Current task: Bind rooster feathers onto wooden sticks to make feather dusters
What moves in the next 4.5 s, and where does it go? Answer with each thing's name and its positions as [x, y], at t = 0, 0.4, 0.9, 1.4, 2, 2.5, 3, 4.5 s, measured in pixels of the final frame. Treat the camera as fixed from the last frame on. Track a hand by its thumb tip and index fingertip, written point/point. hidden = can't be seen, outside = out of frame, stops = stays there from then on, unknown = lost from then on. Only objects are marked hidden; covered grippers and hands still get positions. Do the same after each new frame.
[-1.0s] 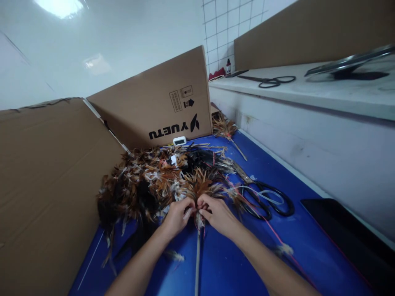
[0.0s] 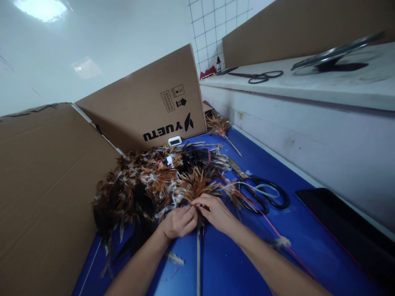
feather duster on wooden stick: [198, 206] [198, 205] [198, 205] [197, 205] [193, 207] stops
left hand: [195, 220]/[199, 215] [194, 219]/[197, 216] [193, 218]/[198, 213] [191, 217]/[196, 210] [186, 211]/[188, 213] [181, 205]/[178, 208] [183, 206]/[180, 207] [192, 215]/[194, 215]
right hand: [200, 207]/[191, 206] [200, 207]/[195, 210] [202, 207]/[196, 206] [204, 205]/[201, 208] [209, 210]/[209, 211] [212, 210]/[212, 210] [216, 210]/[213, 210] [196, 215]/[191, 212]

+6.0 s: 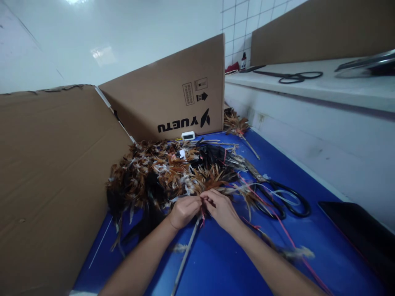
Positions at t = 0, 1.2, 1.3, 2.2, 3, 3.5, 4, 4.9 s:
feather duster on wooden stick: [204, 197] [205, 197] [205, 197] [205, 199] [206, 198] [194, 192] [180, 180] [184, 181]
left hand: [199, 207]/[205, 206] [199, 206]/[205, 203] [199, 207]/[205, 203] [194, 208]/[202, 206] [204, 205]/[203, 205] [195, 198]/[195, 201] [182, 186]/[177, 184] [178, 182]/[194, 179]
right hand: [206, 200]/[200, 199] [208, 200]/[205, 201] [210, 200]/[206, 201] [212, 201]/[209, 203] [211, 201]/[209, 204] [218, 199]/[214, 195] [194, 228]/[195, 230] [194, 229]/[192, 230]

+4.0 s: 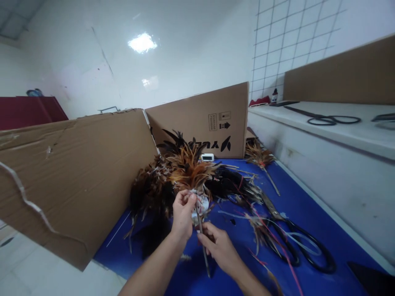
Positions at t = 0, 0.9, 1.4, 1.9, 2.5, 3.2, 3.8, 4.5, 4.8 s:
feather duster on wooden stick: [193, 191] [196, 192] [189, 195] [173, 188] [179, 189] [183, 193] [189, 197] [191, 195] [192, 195]
long pink string: [288, 255] [288, 255] [288, 255] [288, 255] [288, 255] [288, 255] [250, 206] [238, 209] [238, 209]
left hand: [194, 195]/[190, 194] [191, 192]/[205, 194] [187, 192]/[195, 196] [171, 187]/[178, 189] [177, 189]/[184, 192] [182, 192]/[189, 195] [188, 195]/[197, 199] [191, 197]/[198, 198] [191, 198]/[198, 197]
right hand: [198, 235]/[198, 238] [197, 235]/[196, 238] [195, 236]/[196, 243] [177, 279]/[169, 277] [198, 236]/[188, 229] [245, 271]/[232, 247] [219, 205]/[215, 200] [201, 225]/[204, 233] [196, 235]/[199, 239]

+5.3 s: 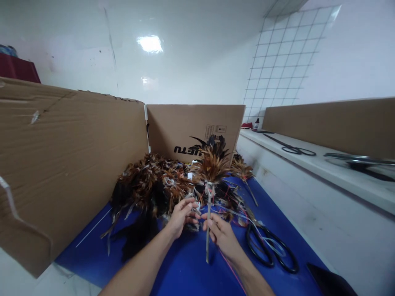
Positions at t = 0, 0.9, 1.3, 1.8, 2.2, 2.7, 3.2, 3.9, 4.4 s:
bunch of black feathers: [139, 232] [139, 232] [139, 232] [139, 232] [139, 232] [139, 232] [139, 232] [135, 232] [161, 224]
left hand: [193, 203]/[195, 201] [204, 221]/[209, 224] [200, 227]/[210, 227] [202, 227]/[208, 224] [200, 228]/[205, 225] [201, 227]/[205, 217] [206, 242]/[213, 231] [148, 247]/[141, 219] [159, 220]/[146, 207]
right hand: [207, 219]/[202, 218] [212, 216]/[211, 216] [210, 218]/[212, 220] stops

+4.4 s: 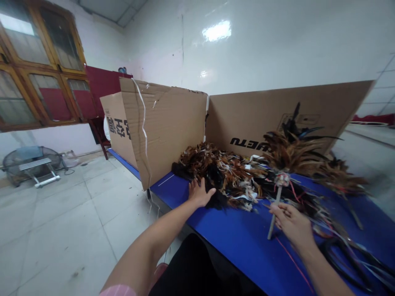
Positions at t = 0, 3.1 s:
left hand: [215, 189]/[202, 178] [195, 179]/[191, 171]

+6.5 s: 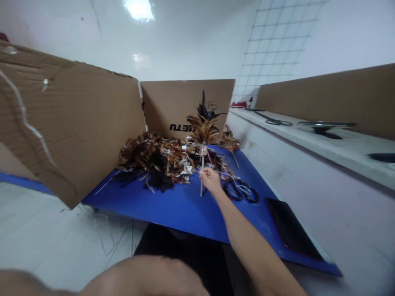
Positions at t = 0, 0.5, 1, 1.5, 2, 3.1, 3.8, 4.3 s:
feather duster on wooden stick: [204, 144] [202, 143] [204, 142] [198, 144] [189, 148] [189, 160] [185, 159] [177, 153]
right hand: [199, 172]/[200, 174] [199, 172]/[199, 173] [198, 170]/[198, 172] [192, 172]/[193, 175] [184, 180]/[188, 183] [189, 175]/[190, 182] [190, 181]/[189, 183] [189, 184]/[189, 186]

